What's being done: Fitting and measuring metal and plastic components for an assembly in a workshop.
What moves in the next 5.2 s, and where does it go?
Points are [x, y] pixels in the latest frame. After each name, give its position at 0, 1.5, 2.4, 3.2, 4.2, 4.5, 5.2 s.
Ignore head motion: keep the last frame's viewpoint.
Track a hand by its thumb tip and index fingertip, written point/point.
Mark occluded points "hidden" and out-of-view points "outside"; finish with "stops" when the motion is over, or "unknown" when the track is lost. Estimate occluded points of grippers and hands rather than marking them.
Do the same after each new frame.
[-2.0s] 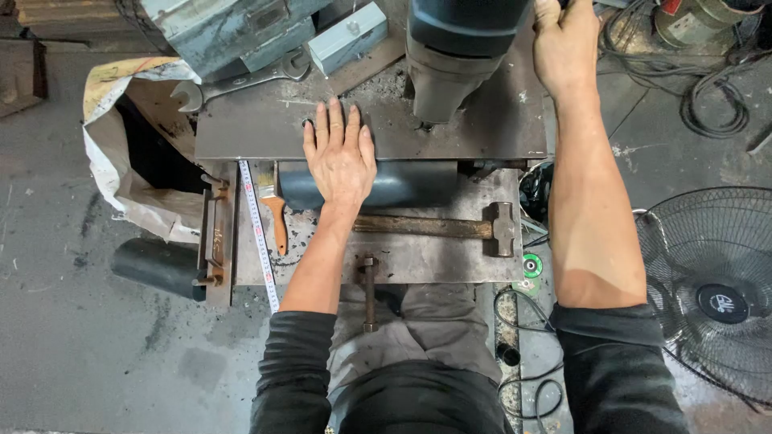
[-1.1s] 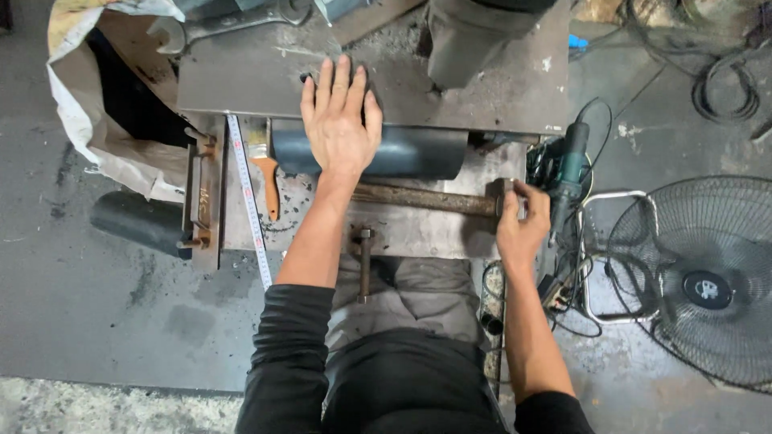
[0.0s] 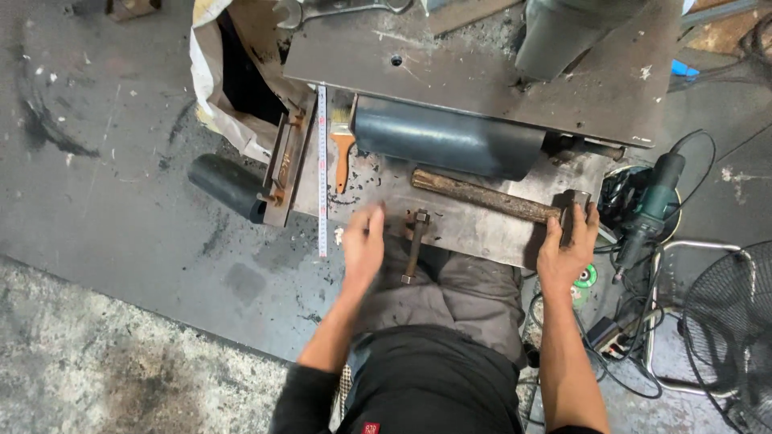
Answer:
steel open-ended wrench: [344, 8] [536, 243] [512, 253] [512, 257] [507, 255] [502, 249] [499, 250]
left hand: [378, 214]/[379, 208] [504, 245]/[518, 238] [472, 239]/[476, 217] [485, 242]/[470, 215] [471, 242]/[473, 215] [474, 233]/[472, 206] [467, 230]/[472, 206]
right hand: [553, 219]/[576, 204] [521, 238]/[499, 244] [519, 253]/[509, 240] [515, 253]/[510, 245] [507, 251]/[503, 239] stops

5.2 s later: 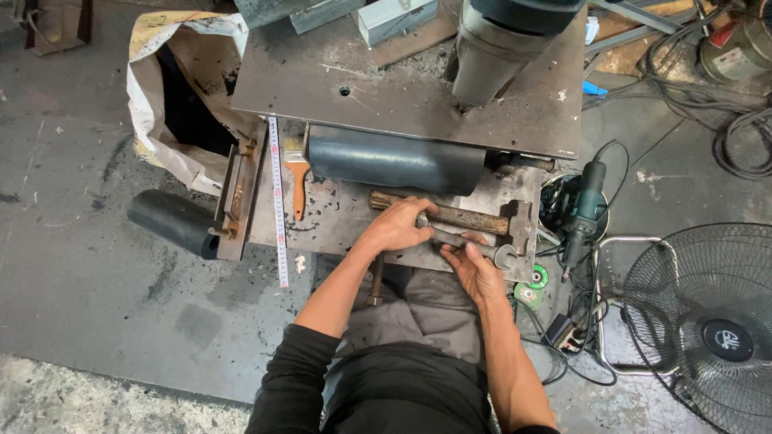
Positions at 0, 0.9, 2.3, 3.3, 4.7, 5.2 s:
steel open-ended wrench: [464, 242] [466, 245] [469, 243] [398, 127] [351, 80] [348, 83]
drill feed handle with black grips: hidden hidden hidden outside outside [600, 8]
left hand: [432, 231]/[434, 208] [430, 227]/[429, 212] [435, 233]/[429, 204] [380, 148]/[361, 124] [331, 102]/[312, 92] [440, 110]/[437, 108]
right hand: [468, 246]/[464, 236] [474, 247]/[460, 236] [471, 247]/[467, 235] [700, 13]/outside outside [477, 256]/[477, 247]

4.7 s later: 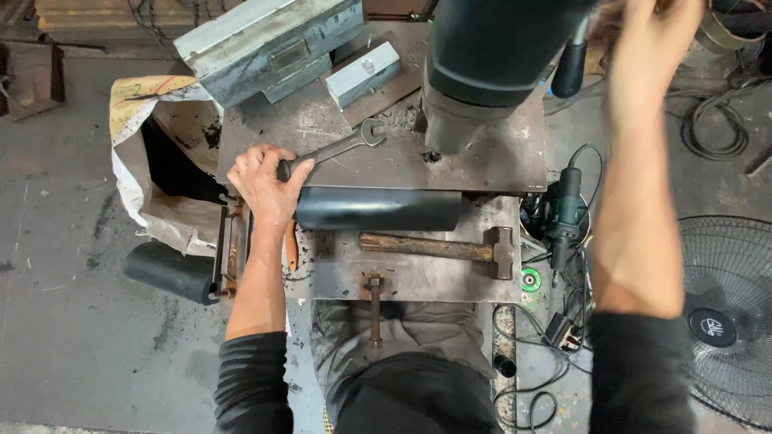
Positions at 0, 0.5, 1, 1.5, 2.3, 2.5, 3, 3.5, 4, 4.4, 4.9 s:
steel open-ended wrench: [330, 149] [328, 166] [328, 166] [328, 166] [333, 156] [340, 165] [391, 255] [466, 329] [470, 317] [456, 302] [457, 301]
drill feed handle with black grips: [575, 48] [594, 93] stops
left hand: [313, 166]/[292, 159] [423, 167]/[420, 165] [365, 237]/[372, 254] [269, 218]/[234, 200] [312, 164]/[306, 149] [312, 176]/[303, 162] [371, 279]/[369, 279] [418, 326]/[420, 315] [421, 328]/[424, 311] [410, 294]/[419, 289] [413, 303]/[421, 276]
right hand: outside [472, 302]/[472, 291] [453, 291]/[449, 282] [438, 300]/[434, 291] [487, 264]/[509, 240] [501, 253]/[522, 232] [435, 302]/[426, 286] [485, 305]/[476, 309] [496, 298]/[474, 288] [471, 280]/[461, 287] [473, 285]/[462, 288]

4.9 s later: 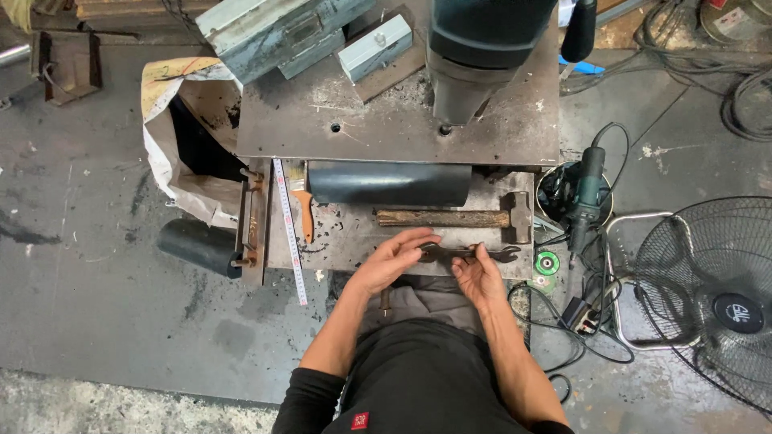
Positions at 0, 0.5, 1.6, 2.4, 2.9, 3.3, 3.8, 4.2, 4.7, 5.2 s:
steel open-ended wrench: [464, 253] [467, 261] [473, 259] [472, 263] [396, 223] [295, 140] [281, 96] stops
drill feed handle with black grips: [580, 28] [580, 28] [580, 28] [580, 28] [580, 28] [580, 28] [594, 21] [605, 16] [620, 9] hidden
left hand: [420, 252]/[429, 230] [436, 257]/[438, 237] [440, 268]/[443, 252] [446, 278]/[447, 261] [373, 244]/[374, 239] [290, 174]/[279, 168] [413, 151]/[391, 123] [416, 155]/[392, 128] [411, 156]/[388, 131] [409, 155]/[386, 130]
right hand: [482, 245]/[471, 248] [478, 255]/[475, 247] [480, 253]/[474, 247] [477, 257]/[473, 257] [481, 243]/[479, 230] [707, 41]/outside unknown

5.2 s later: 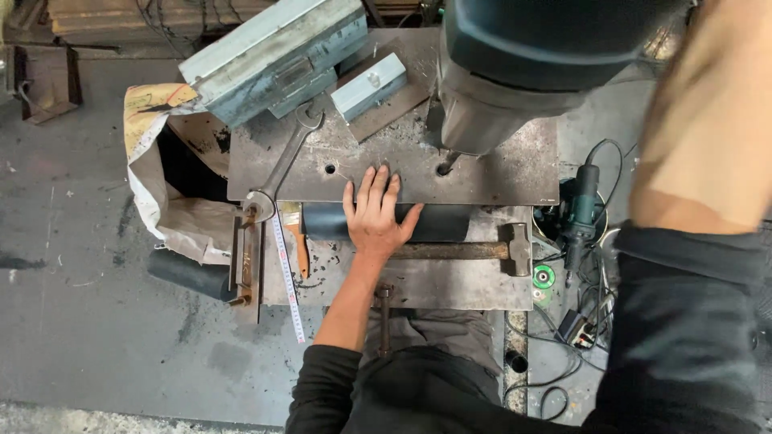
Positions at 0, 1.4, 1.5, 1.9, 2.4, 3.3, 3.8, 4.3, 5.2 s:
wooden-handled sledgehammer: [461, 251] [461, 251] [444, 258] [493, 286] [363, 280] hidden hidden hidden hidden
black folded rubber piece with two holes: [398, 222] [398, 222] [398, 222] [398, 222] [398, 222] [398, 222] [398, 222] [396, 240] [465, 286]
left hand: [419, 203]/[395, 178] [473, 254]/[506, 231] [470, 252]/[505, 231] [470, 273]/[493, 237] [455, 320]/[271, 374] unknown

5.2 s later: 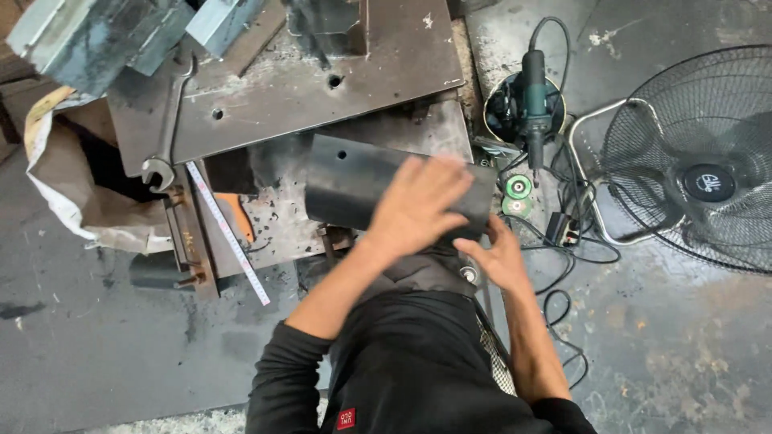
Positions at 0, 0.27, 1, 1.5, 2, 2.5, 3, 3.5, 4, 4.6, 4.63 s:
black folded rubber piece with two holes: [398, 188] [434, 199] [413, 203] [436, 190] [435, 195] [435, 212] stops
rusty metal jig with two pins: [187, 239] [187, 239] [187, 239] [178, 226] [129, 217] [289, 200] [443, 157] [448, 153] [449, 156] [440, 167] [439, 168]
left hand: [458, 222]/[459, 173] [355, 175]/[340, 147] [339, 179]/[338, 160] [192, 244]/[173, 249] [118, 258]/[114, 264] [241, 226]/[210, 211] [402, 162]/[397, 138] [414, 165]/[405, 137] [413, 164]/[408, 132] [426, 180]/[404, 152] [427, 181]/[404, 153]
right hand: [459, 242]/[471, 212] [491, 238]/[516, 210] [496, 196]/[508, 172] [520, 190]/[529, 172] [521, 191]/[527, 174] [488, 230]/[553, 142] [510, 206]/[538, 134] [517, 207]/[539, 140] [512, 204]/[530, 144] [495, 213]/[512, 155] [494, 212]/[511, 154]

